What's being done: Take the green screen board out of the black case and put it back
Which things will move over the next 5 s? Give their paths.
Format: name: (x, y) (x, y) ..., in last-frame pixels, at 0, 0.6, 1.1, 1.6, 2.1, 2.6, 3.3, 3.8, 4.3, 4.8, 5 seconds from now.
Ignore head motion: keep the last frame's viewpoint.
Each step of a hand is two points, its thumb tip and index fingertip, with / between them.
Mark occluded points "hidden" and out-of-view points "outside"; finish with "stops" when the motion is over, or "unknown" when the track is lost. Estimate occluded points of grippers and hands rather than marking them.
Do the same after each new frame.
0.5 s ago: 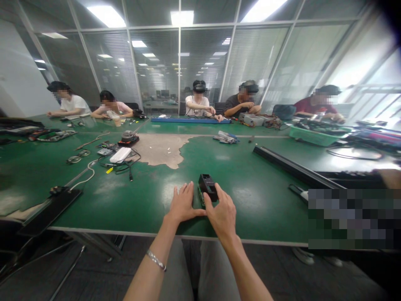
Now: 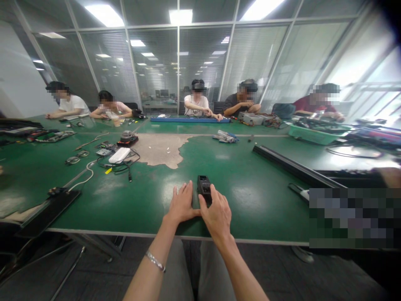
black plastic case: (204, 190) (204, 193) (205, 193) (205, 193) (206, 194) (205, 191) (222, 193) (221, 193) (221, 193) (206, 189) (206, 189)
right hand: (203, 196)/(211, 184) (203, 200)/(211, 188) (202, 197)/(215, 185) (200, 199)/(220, 185) (201, 200)/(218, 186) (202, 198)/(214, 187) (220, 197)/(231, 189) (217, 198)/(234, 187) (220, 197)/(232, 188) (204, 191)/(218, 180) (204, 192)/(216, 182)

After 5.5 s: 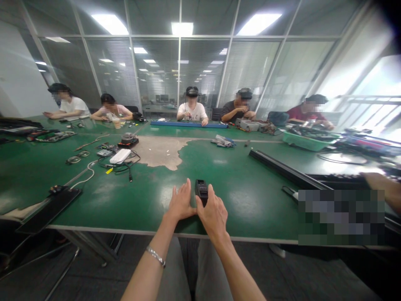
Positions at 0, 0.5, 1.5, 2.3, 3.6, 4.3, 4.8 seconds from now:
black plastic case: (202, 192) (203, 194) (205, 187) (216, 194) (204, 188) (202, 194) (202, 194)
left hand: (198, 208)/(189, 180) (197, 207)/(194, 186) (201, 208)/(195, 188) unknown
right hand: (200, 197)/(211, 185) (200, 196)/(211, 186) (202, 189)/(217, 180) (212, 200)/(227, 189) (203, 192)/(218, 181) (201, 197)/(214, 185) (200, 199)/(214, 187)

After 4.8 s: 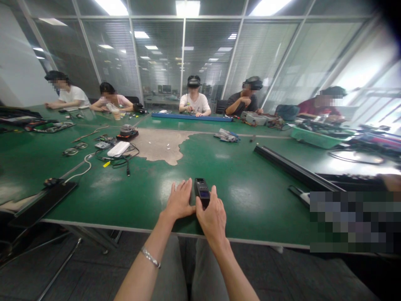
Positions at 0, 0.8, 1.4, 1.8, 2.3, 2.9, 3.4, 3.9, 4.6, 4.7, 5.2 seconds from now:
black plastic case: (202, 192) (202, 192) (206, 183) (221, 190) (218, 192) (219, 193) (220, 187) (203, 187) (202, 191) stops
right hand: (200, 198)/(215, 186) (200, 199)/(211, 190) (204, 189)/(215, 181) (218, 195)/(230, 188) (216, 199)/(226, 190) (216, 198)/(234, 188) (221, 191)/(238, 183) (202, 189)/(219, 178) (201, 197)/(216, 184) stops

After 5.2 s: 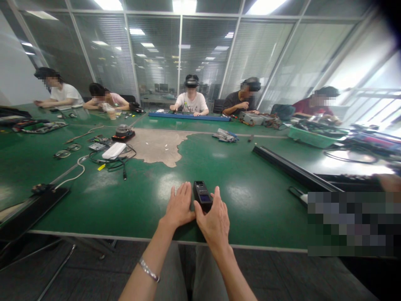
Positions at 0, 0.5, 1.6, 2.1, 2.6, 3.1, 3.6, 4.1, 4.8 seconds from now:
black plastic case: (202, 196) (203, 195) (224, 198) (223, 199) (210, 192) (203, 195) (203, 197) (204, 198) (207, 189)
left hand: (195, 209)/(191, 185) (196, 209)/(191, 185) (207, 214)/(195, 190) (208, 216)/(196, 191) (206, 218)/(193, 188) (201, 215)/(192, 184) (197, 211)/(192, 184) (195, 211)/(193, 184) (202, 213)/(192, 184)
right hand: (199, 202)/(219, 187) (200, 200)/(219, 187) (219, 204)/(241, 193) (223, 203)/(239, 192) (209, 194)/(227, 181) (201, 198)/(217, 183) (201, 203)/(216, 189) (198, 204)/(219, 190) (207, 194)/(223, 180)

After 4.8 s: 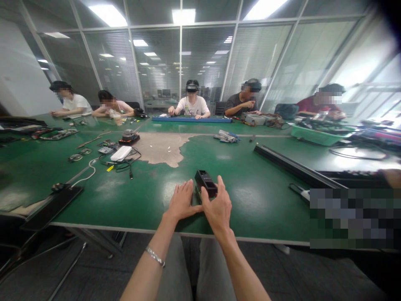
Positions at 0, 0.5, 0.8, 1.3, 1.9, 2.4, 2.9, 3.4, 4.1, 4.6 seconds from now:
black plastic case: (206, 184) (220, 189) (219, 191) (218, 191) (219, 190) (202, 188) (202, 192) (203, 192) (203, 191) (216, 182)
right hand: (206, 189)/(221, 176) (219, 195)/(235, 183) (218, 196)/(234, 185) (216, 198)/(234, 186) (218, 193)/(233, 183) (202, 192)/(215, 178) (201, 198)/(215, 183) (197, 197)/(216, 183) (201, 197)/(215, 183) (215, 187)/(232, 175)

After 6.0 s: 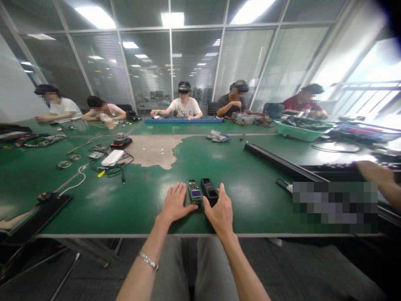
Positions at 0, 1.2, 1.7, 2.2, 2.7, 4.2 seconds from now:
black plastic case: (209, 191) (192, 187) (193, 191) (193, 192) (193, 191) (209, 190)
left hand: (198, 207)/(187, 185) (192, 207)/(181, 179) (189, 205)/(184, 184) (188, 206)/(188, 187) (189, 206)/(187, 185) unknown
right hand: (207, 197)/(223, 184) (191, 190)/(204, 175) (191, 197)/(204, 184) (191, 198)/(206, 184) (192, 195)/(206, 182) (208, 195)/(222, 184)

